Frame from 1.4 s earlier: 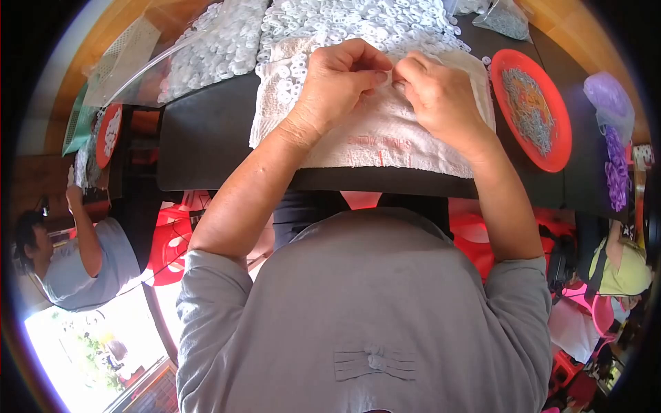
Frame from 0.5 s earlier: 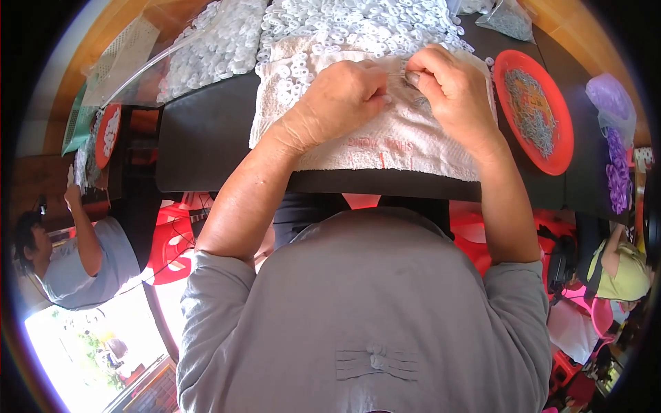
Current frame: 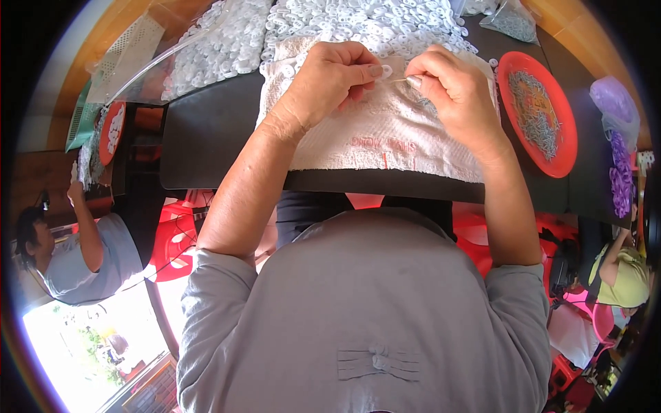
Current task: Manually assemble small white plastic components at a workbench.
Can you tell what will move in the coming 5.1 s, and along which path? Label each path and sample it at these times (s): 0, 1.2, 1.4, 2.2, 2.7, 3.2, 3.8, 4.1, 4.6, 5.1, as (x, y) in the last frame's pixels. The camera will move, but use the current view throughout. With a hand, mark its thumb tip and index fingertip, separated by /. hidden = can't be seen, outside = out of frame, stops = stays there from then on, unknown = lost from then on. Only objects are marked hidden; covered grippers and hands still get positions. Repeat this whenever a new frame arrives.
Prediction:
right hand: (423, 79)/(421, 76) (416, 76)/(420, 76) (416, 78)/(422, 77) (416, 78)/(422, 76) (411, 89)/(413, 84) (414, 78)/(418, 76) (412, 81)/(416, 78) (418, 78)/(422, 74) (417, 76)/(422, 74) (412, 83)/(413, 81)

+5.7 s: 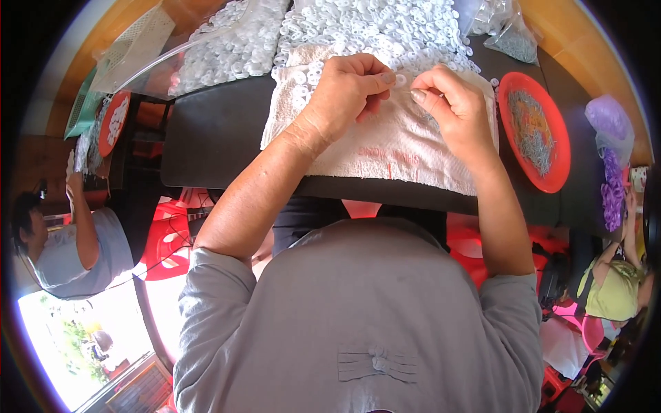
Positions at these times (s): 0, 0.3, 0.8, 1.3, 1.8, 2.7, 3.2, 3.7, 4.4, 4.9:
white oval plastic piece: (399, 81) (404, 77) (416, 79) (414, 80) (410, 85) hidden hidden hidden (383, 114) (383, 114)
left hand: (394, 76)/(392, 85) (397, 80)/(395, 88) (401, 85)/(402, 88) (405, 87)/(404, 91) (382, 78)/(382, 83) (370, 76)/(372, 77) (323, 110)/(323, 108) (299, 112)/(296, 101) (338, 81)/(334, 78) (367, 64)/(366, 78)
right hand: (419, 92)/(421, 90) (427, 84)/(420, 76) (421, 83)/(423, 81) (421, 83)/(422, 81) (427, 85)/(428, 79) (542, 108)/(542, 99) (432, 81)/(431, 75) (373, 90)/(373, 86) (383, 72)/(381, 70) (382, 72)/(377, 58)

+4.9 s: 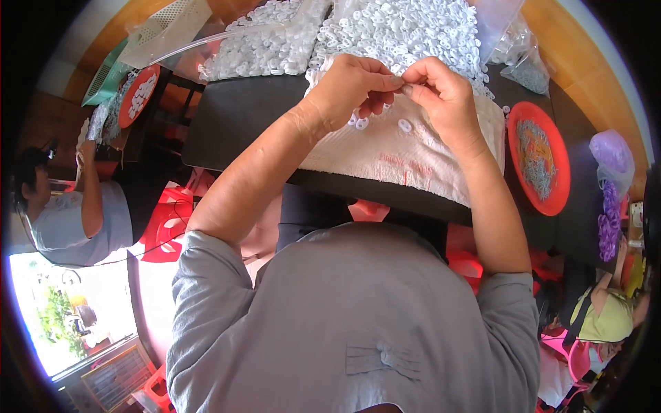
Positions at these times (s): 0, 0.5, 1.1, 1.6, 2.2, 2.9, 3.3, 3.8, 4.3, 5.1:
left hand: (397, 79)/(394, 92) (392, 75)/(395, 87) (390, 101)/(386, 96) (382, 104)/(382, 103) (404, 85)/(404, 89) (396, 78)/(396, 83) stops

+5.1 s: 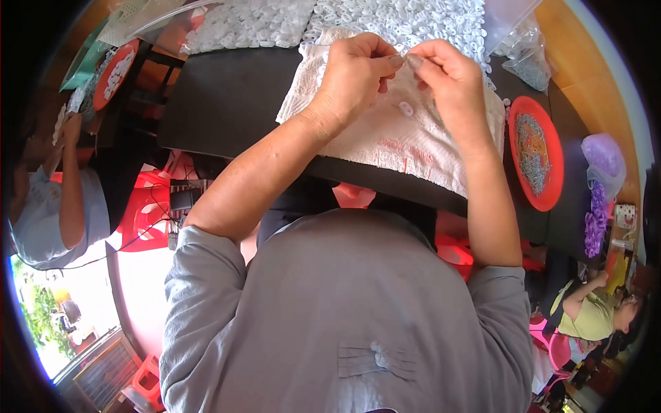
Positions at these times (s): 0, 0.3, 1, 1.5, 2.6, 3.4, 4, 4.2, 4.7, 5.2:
white oval plastic piece: (406, 108) (406, 109) (424, 125) (421, 54) hidden (413, 59) (417, 66) (421, 77) (416, 77) (412, 81)
left hand: (400, 59)/(396, 65) (391, 52)/(387, 59) (402, 61)/(399, 67) (398, 56)/(395, 62) (400, 56)/(396, 63) (404, 59)/(402, 66) (425, 80)/(415, 61) (429, 96)/(419, 69) (423, 97)/(411, 74) (419, 96)/(396, 78)
right hand: (417, 59)/(413, 59) (408, 99)/(411, 92) (439, 121)/(430, 115) (424, 54)/(418, 53) unknown

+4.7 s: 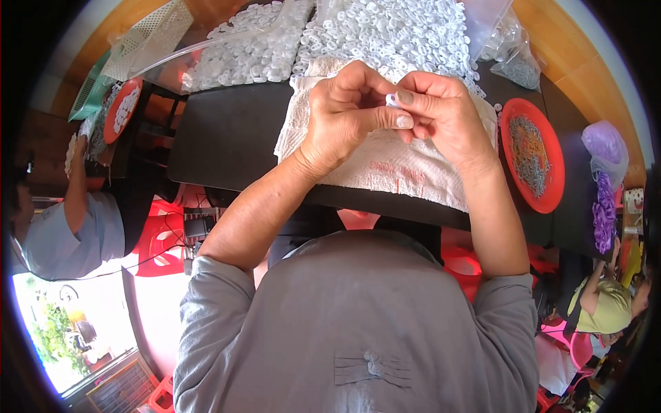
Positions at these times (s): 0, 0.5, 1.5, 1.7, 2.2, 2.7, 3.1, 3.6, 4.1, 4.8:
white oval plastic piece: (393, 100) (388, 103) (366, 67) hidden hidden hidden hidden hidden hidden hidden
left hand: (405, 117)/(391, 96) (402, 116)/(377, 102) (387, 74)/(360, 63) outside (359, 106)/(353, 101) (380, 106)/(376, 115) (375, 97)/(379, 107) (394, 61)/(393, 49) (403, 82)/(410, 55) (399, 85)/(403, 74)
right hand: (401, 89)/(396, 104) (399, 92)/(393, 105) (397, 76)/(389, 82) (410, 105)/(407, 101) (395, 122)/(395, 119) (393, 114)/(391, 108) (397, 104)/(394, 100) (426, 69)/(426, 69) (420, 74)/(421, 78) (430, 64)/(427, 66)

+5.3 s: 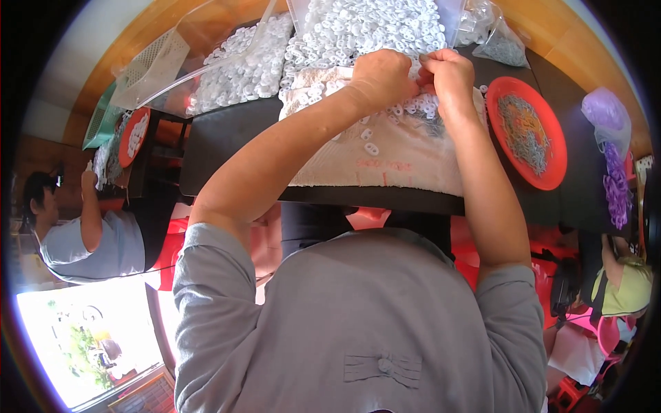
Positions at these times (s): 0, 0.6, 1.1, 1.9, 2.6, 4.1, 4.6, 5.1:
left hand: (418, 87)/(400, 78) (386, 85)/(390, 79) (369, 92)/(368, 87) (365, 123)/(362, 117) (355, 134)/(352, 128) (360, 87)/(362, 93) stops
right hand: (421, 56)/(421, 60) (419, 60)/(420, 62) (413, 56)/(416, 60) (386, 78)/(389, 80) (383, 80)/(384, 80) (370, 81)/(370, 79) (375, 84)/(372, 83) (373, 85)/(373, 85)

